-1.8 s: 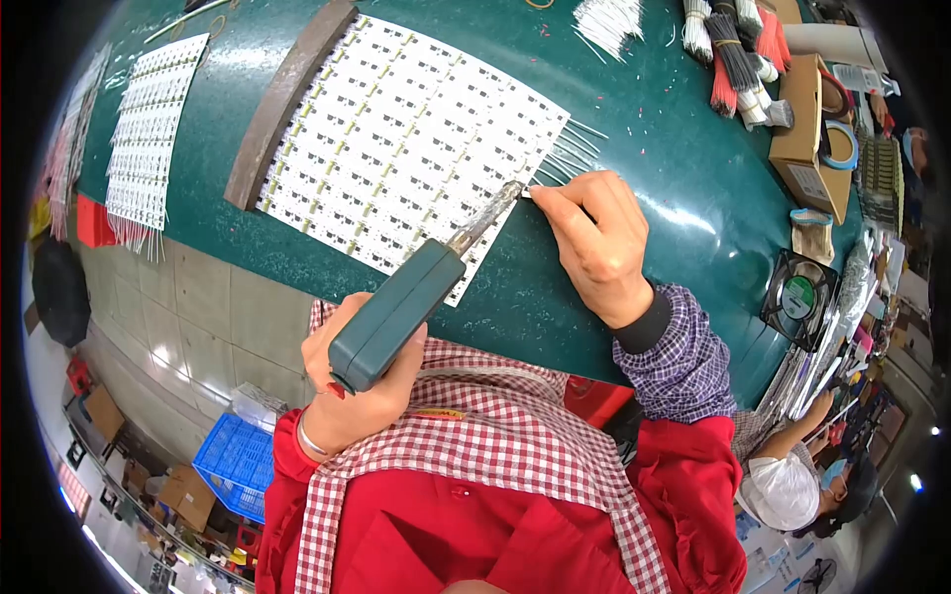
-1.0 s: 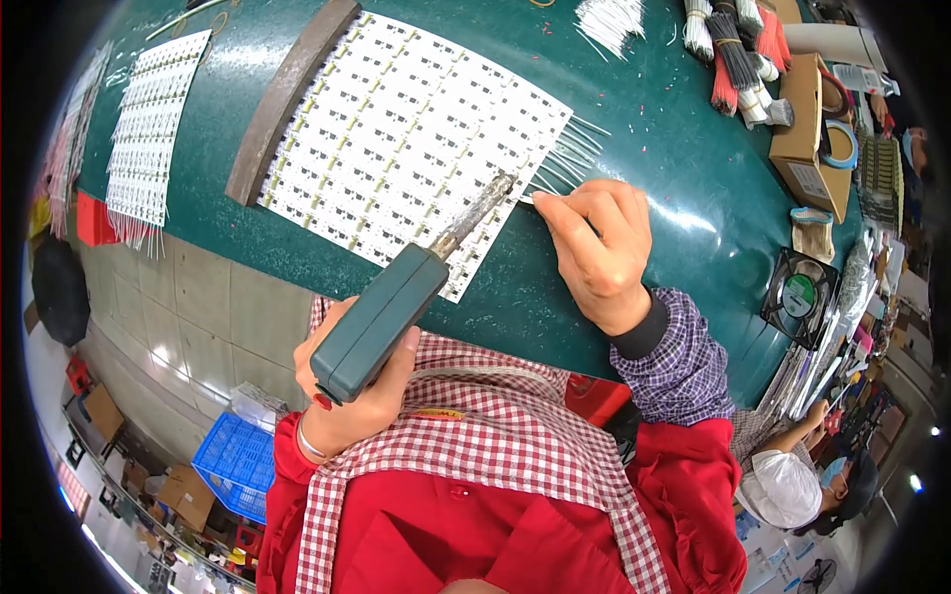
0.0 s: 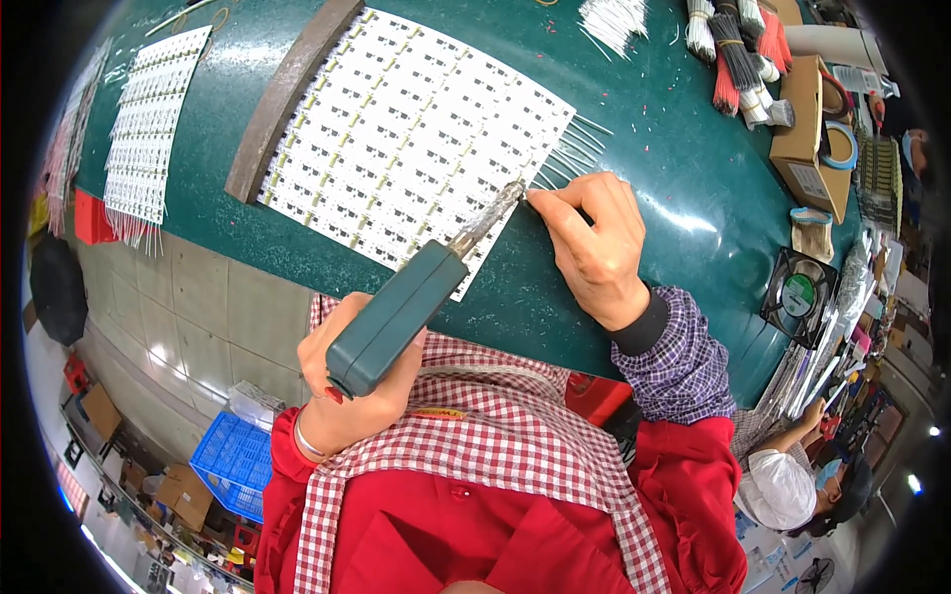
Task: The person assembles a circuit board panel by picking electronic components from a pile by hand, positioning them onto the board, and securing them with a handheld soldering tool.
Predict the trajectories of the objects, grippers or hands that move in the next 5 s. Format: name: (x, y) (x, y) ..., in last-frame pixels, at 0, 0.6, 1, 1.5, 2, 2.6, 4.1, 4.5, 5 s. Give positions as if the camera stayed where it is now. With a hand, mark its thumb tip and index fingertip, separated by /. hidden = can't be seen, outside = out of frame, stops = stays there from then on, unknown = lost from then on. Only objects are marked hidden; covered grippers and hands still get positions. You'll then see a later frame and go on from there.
dark green soldering gun: (413, 301) (398, 311) (406, 310) (408, 308) (385, 321) (401, 316) (402, 324) (385, 330) (390, 329)
bunch of short white wires: (528, 197) (527, 202) (523, 202) (524, 201) (522, 213) (520, 211) (524, 213) (525, 212) (517, 227)
left hand: (411, 333)/(409, 320) (406, 340)/(400, 320) (408, 343)/(405, 326) (403, 344)/(401, 329) (395, 351)/(389, 327) (402, 348)/(399, 336) (403, 355)/(400, 341) (395, 360)/(388, 338) (397, 359)/(391, 341)

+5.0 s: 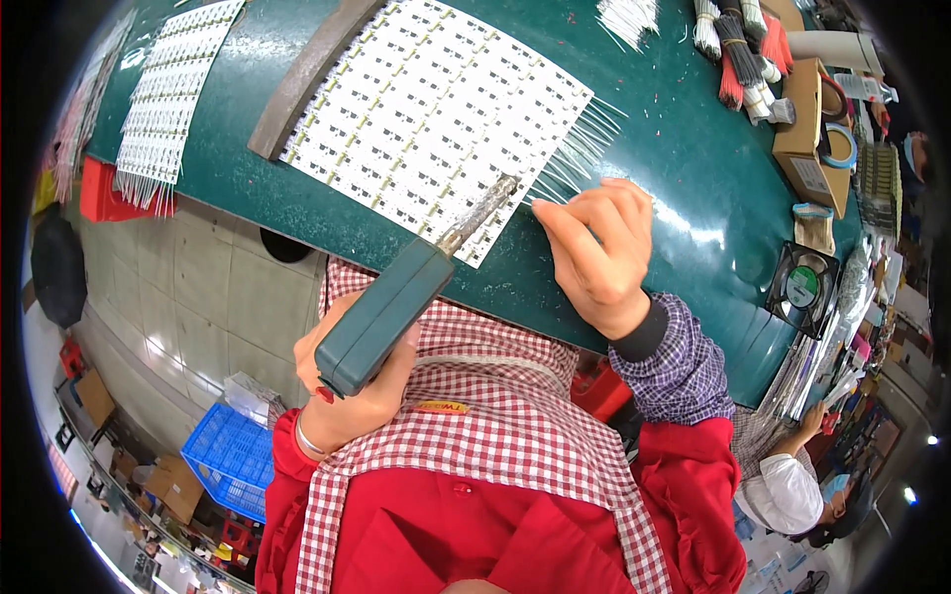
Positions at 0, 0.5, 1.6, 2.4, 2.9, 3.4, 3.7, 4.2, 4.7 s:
dark green soldering gun: (400, 301) (412, 300) (396, 307) (394, 317) (395, 316) (404, 315) (402, 313) (371, 306) (361, 291)
left hand: (405, 334)/(401, 312) (411, 333)/(408, 314) (402, 339)/(398, 316) (406, 345)/(401, 324) (404, 346)/(397, 321) (405, 347)/(400, 324) (408, 345)/(402, 325) (394, 338)/(382, 308) (390, 326)/(375, 300)
right hand: (555, 223)/(543, 208) (548, 219)/(539, 204) (558, 229)/(547, 212) (550, 223)/(540, 209) (558, 229)/(559, 218) (535, 224)/(533, 221) (536, 223)/(534, 218) (569, 196)/(573, 187) (617, 51)/(625, 40)

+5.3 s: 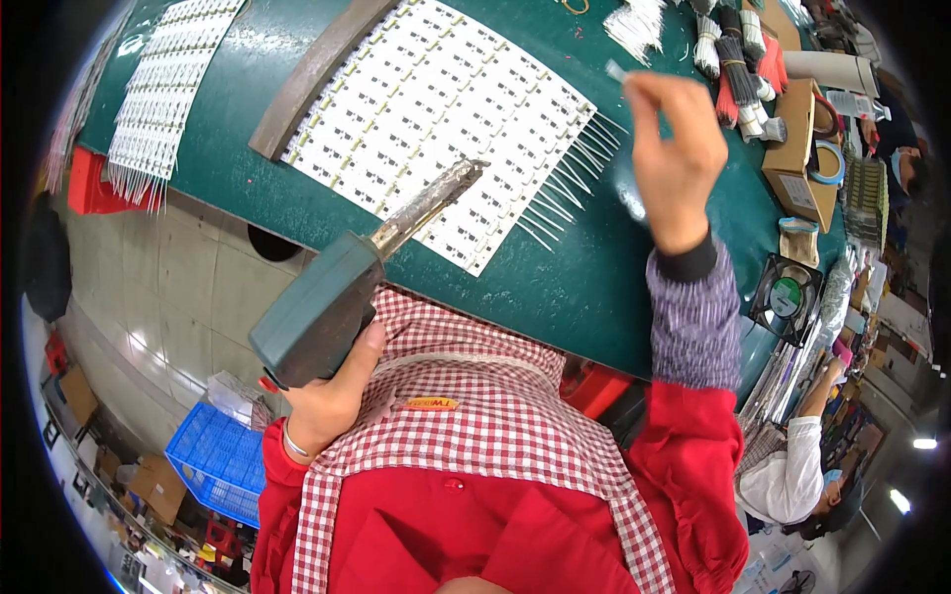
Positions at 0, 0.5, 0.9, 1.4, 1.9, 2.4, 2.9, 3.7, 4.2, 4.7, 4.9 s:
dark green soldering gun: (339, 290) (367, 323) (392, 328) (388, 335) (384, 336) (392, 333) (372, 340) (386, 339) (377, 346) stops
bunch of short white wires: (618, 73) (524, 236) (519, 236) (520, 235) (514, 243) (515, 239) (512, 238) (508, 243) (509, 245) (511, 264) (506, 251)
left hand: (376, 334)/(357, 303) (388, 361)/(379, 340) (400, 360)/(394, 333) (399, 363)/(393, 346) (392, 365)/(385, 343) (394, 366)/(391, 348) (387, 369)/(380, 350) (391, 371)/(387, 355) (387, 373)/(380, 356) stops
right hand: (631, 91)/(632, 85) (546, 251)/(539, 237) (543, 252)/(535, 236) (544, 254)/(534, 235) (537, 263)/(531, 244) (535, 260)/(528, 241) (537, 259)/(529, 241) (530, 266)/(520, 248) (530, 266)/(520, 248) (528, 280)/(525, 270) (519, 270)/(513, 256)

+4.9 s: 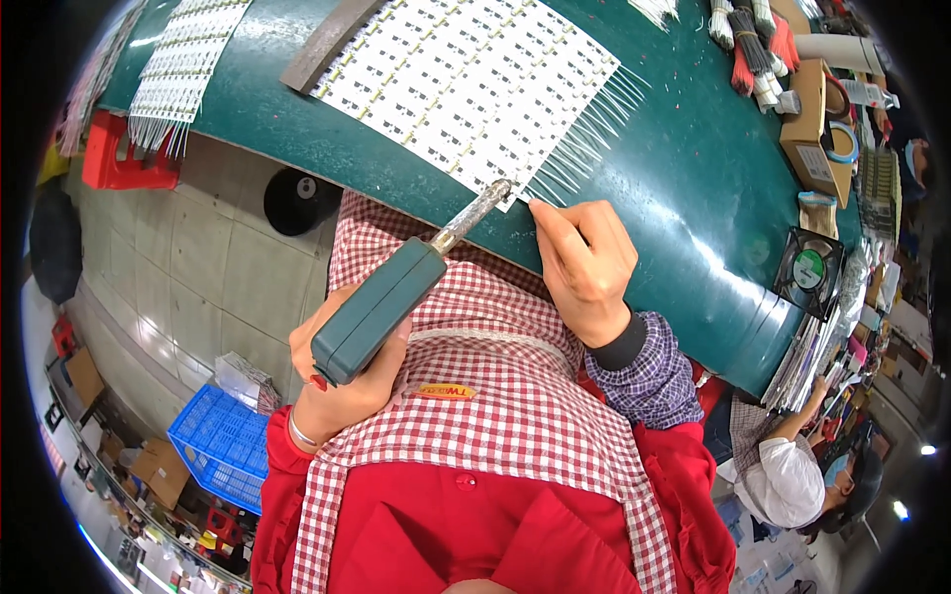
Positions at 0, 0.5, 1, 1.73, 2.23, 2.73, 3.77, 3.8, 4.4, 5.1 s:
dark green soldering gun: (394, 297) (403, 294) (398, 298) (390, 298) (400, 297) (390, 303) (398, 306) (398, 306) (389, 304) (354, 285)
left hand: (401, 329)/(394, 306) (405, 328)/(399, 309) (406, 326)/(399, 309) (397, 330)/(391, 305) (404, 330)/(397, 311) (401, 335)/(391, 314) (402, 332)/(394, 316) (402, 332)/(394, 315) (398, 336)/(391, 314) (382, 332)/(367, 299)

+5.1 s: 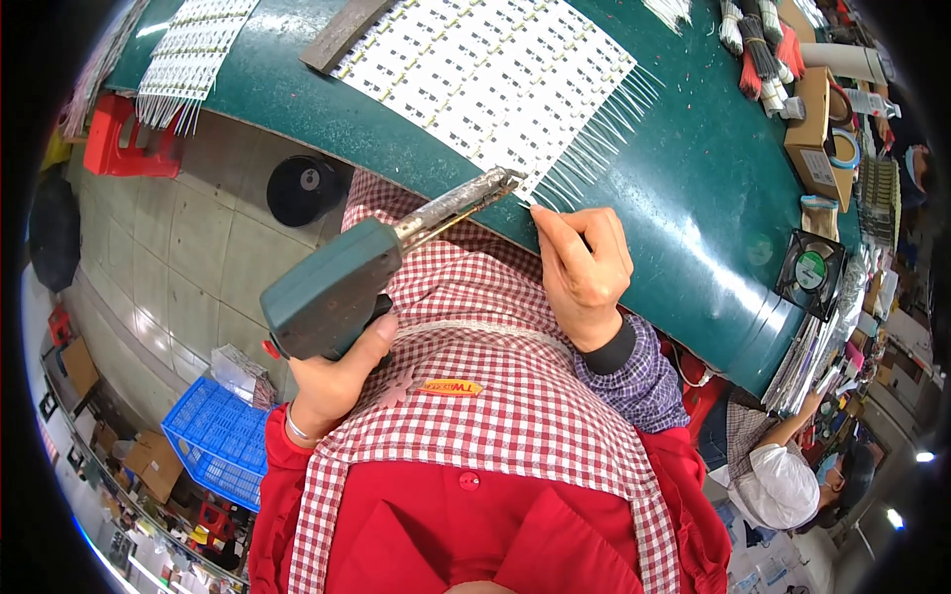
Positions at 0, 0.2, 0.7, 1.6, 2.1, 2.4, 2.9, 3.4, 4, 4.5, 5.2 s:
dark green soldering gun: (357, 275) (334, 264) (355, 280) (360, 289) (367, 282) (376, 280) (353, 295) (367, 288) (383, 282) (372, 285) (390, 275)
bunch of short white wires: (530, 205) (556, 227) (494, 181) (498, 181) (510, 174) (502, 173) (507, 170) (513, 168) (507, 171) (514, 168) (513, 164)
left hand: (385, 324)/(370, 289) (375, 317)/(358, 268) (380, 317)/(369, 294) (381, 319)/(370, 295) (384, 314)/(373, 292) (389, 313)/(381, 290) (379, 323)/(368, 296) (383, 319)/(376, 297) (390, 311)/(386, 293) (384, 313)/(378, 291) (398, 307)/(387, 285)
right hand: (544, 228)/(540, 211) (566, 244)/(568, 229) (506, 198)/(505, 186) (508, 200)/(505, 182) (527, 190)/(523, 173) (521, 189)/(514, 173) unknown

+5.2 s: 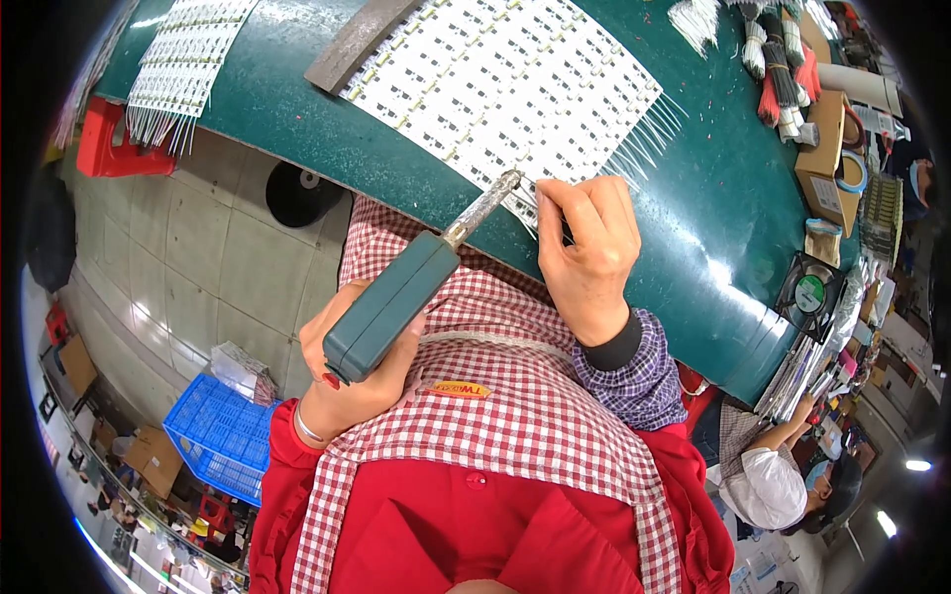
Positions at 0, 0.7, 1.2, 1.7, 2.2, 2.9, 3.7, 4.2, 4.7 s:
dark green soldering gun: (406, 293) (373, 280) (384, 257) (382, 268) (384, 289) (404, 286) (389, 291) (402, 285) (391, 293)
bunch of short white wires: hidden hidden (681, 33) (667, 65) (543, 182) (540, 186) (565, 203) (550, 175) (547, 175)
left hand: (414, 325)/(404, 304) (403, 319)/(389, 287) (421, 295)/(404, 257) (407, 305)/(400, 283) (408, 319)/(399, 297) (417, 319)/(408, 296) (405, 318)/(397, 292) (413, 316)/(406, 289) (407, 319)/(401, 298)
right hand: (545, 197)/(547, 190) (580, 184)/(589, 178) (680, 46)/(687, 39) (679, 90)/(679, 76) (558, 205)/(557, 184) (556, 207)/(553, 186) (583, 225)/(581, 201) (566, 196)/(563, 177) (566, 197)/(562, 178)

